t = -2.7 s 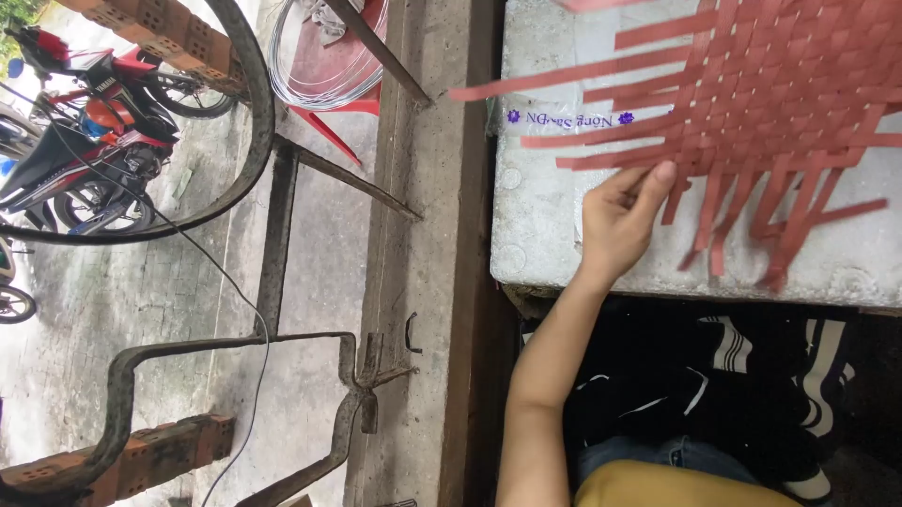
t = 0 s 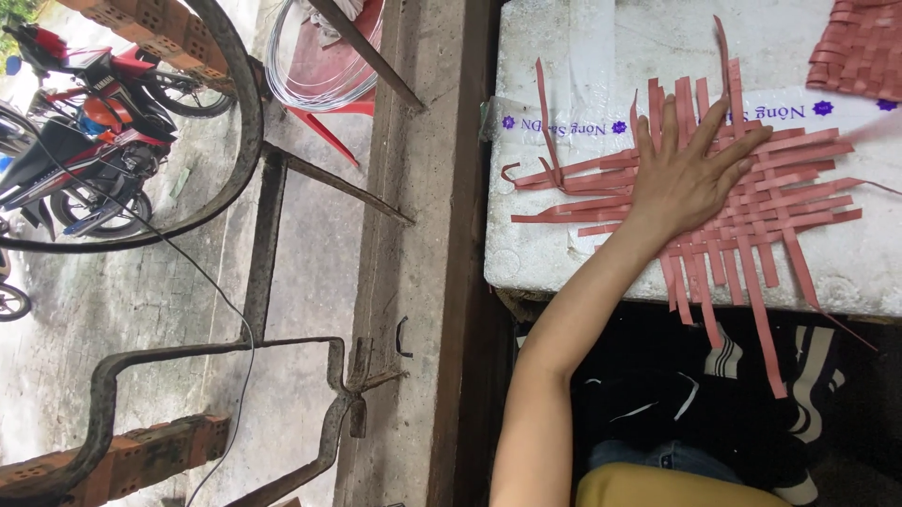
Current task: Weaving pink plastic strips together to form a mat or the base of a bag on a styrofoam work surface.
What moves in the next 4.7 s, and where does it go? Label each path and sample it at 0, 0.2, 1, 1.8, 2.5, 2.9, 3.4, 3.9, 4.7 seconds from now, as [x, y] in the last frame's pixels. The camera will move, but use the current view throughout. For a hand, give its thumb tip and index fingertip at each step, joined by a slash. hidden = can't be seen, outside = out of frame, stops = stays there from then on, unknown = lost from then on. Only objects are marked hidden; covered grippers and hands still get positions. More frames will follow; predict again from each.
left hand: [752, 170]/[761, 120] [753, 165]/[763, 119] [747, 164]/[761, 133] [747, 167]/[766, 129] [737, 166]/[769, 126] [768, 178]/[768, 127] [781, 211]/[772, 126] [780, 236]/[771, 128] [773, 235]/[769, 128]

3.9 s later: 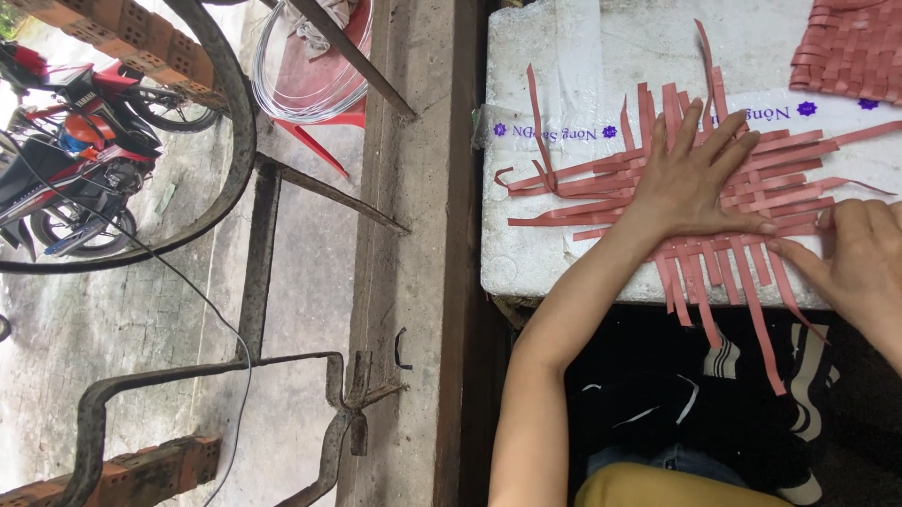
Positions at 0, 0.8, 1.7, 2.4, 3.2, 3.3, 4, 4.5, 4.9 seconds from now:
left hand: [770, 235]/[755, 130] [764, 234]/[753, 130] [764, 228]/[753, 132] [763, 212]/[755, 130] [758, 209]/[753, 131] [760, 210]/[755, 130] stops
right hand: [772, 243]/[836, 234] [775, 244]/[863, 196] [754, 244]/[742, 243] [761, 253]/[747, 245] [769, 264]/[787, 264] [758, 270]/[769, 269] [748, 250]/[760, 254] [735, 281]/[736, 274] [736, 287]/[736, 273]

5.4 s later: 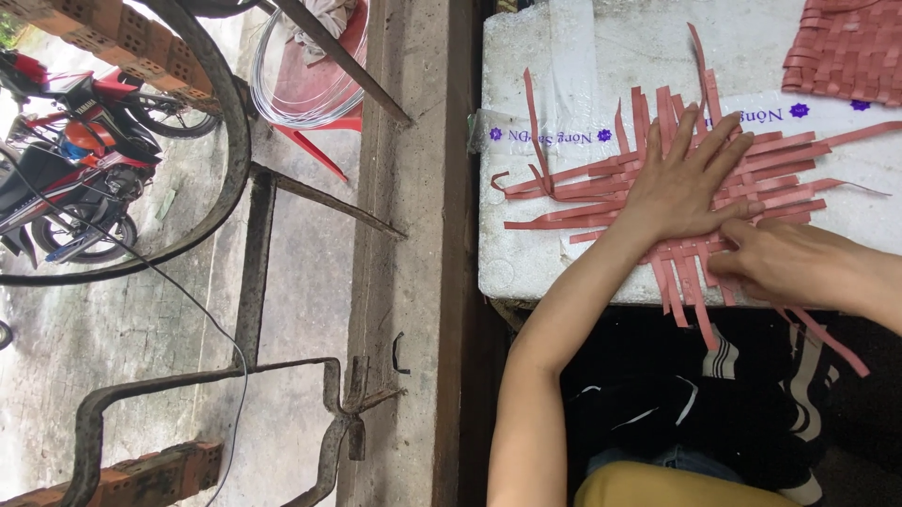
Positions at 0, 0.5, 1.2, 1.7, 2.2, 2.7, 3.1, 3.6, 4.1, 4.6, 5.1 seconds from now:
right hand: [745, 276]/[732, 272] [714, 253]/[736, 260] [753, 236]/[725, 236] [775, 232]/[781, 232] [761, 258]/[759, 248] [745, 253]/[747, 242] [748, 261]/[757, 252] [746, 258]/[737, 240] [743, 256]/[743, 246] [740, 251]/[739, 240] [740, 246]/[733, 235]

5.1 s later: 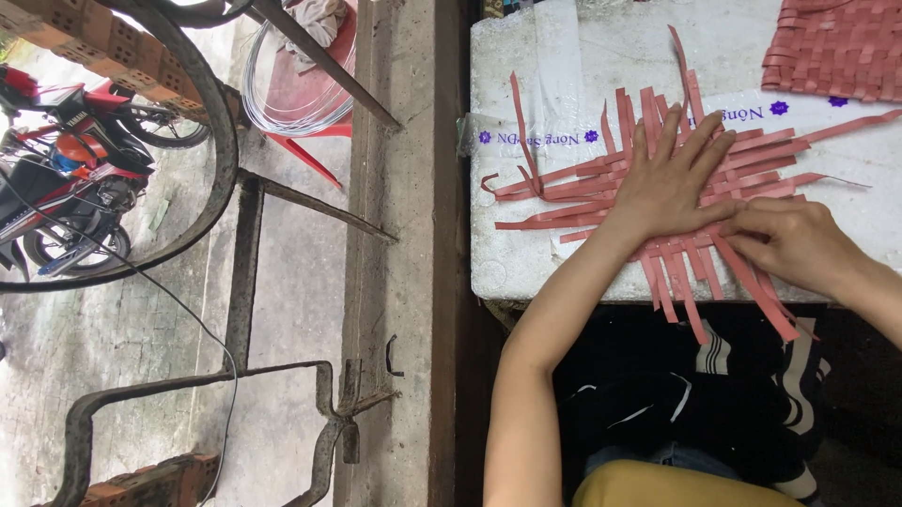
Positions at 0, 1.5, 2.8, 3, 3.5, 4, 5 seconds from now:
left hand: [744, 206]/[735, 129] [754, 217]/[732, 135] [752, 230]/[728, 136] [751, 228]/[727, 134] [751, 223]/[728, 131] stops
right hand: [727, 243]/[720, 232] [754, 261]/[741, 273] [737, 202]/[729, 181] [738, 208]/[733, 176] [744, 208]/[737, 174] [831, 203]/[809, 187] [756, 239]/[772, 218]

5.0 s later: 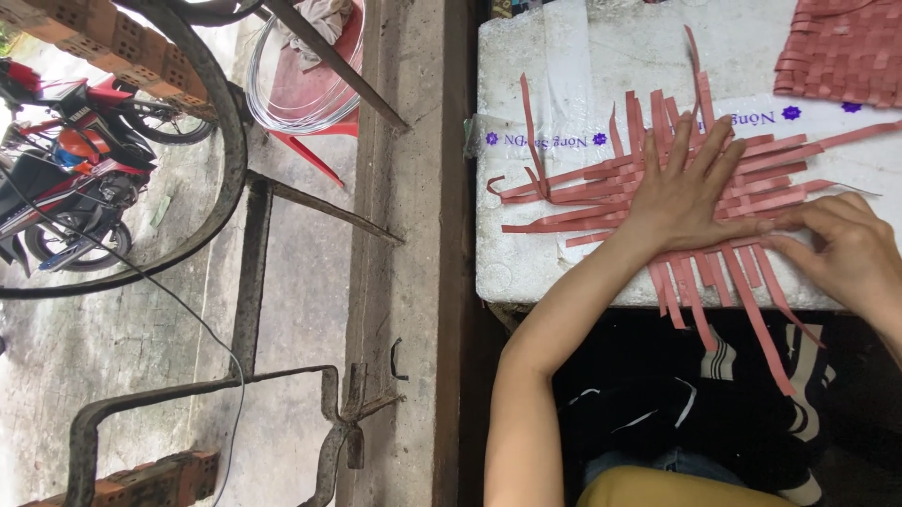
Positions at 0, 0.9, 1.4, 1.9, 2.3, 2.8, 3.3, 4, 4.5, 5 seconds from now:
right hand: [763, 247]/[781, 226] [776, 240]/[774, 224] [778, 196]/[785, 181] [806, 210]/[801, 237] [775, 253]/[776, 251] [781, 271]/[776, 256] [778, 278]/[766, 263] [793, 267]/[793, 224] [783, 258]/[781, 217] [759, 257]/[764, 225]

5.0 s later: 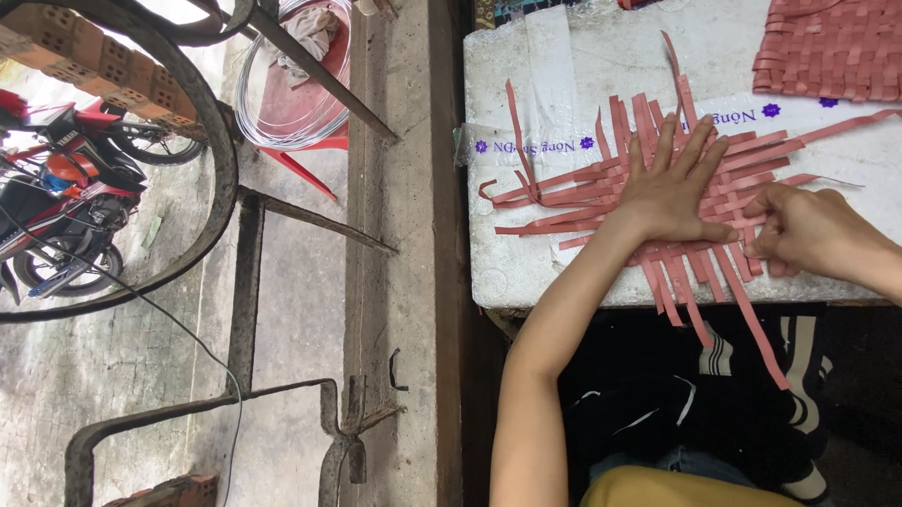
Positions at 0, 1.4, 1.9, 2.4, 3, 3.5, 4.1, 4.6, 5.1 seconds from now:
right hand: [742, 251]/[746, 220] [733, 213]/[743, 230] [727, 163]/[729, 171] [754, 174]/[746, 166] [751, 181]/[753, 184] [729, 220]/[743, 213] [748, 279]/[743, 237] [751, 259]/[738, 226] [739, 256]/[753, 208]

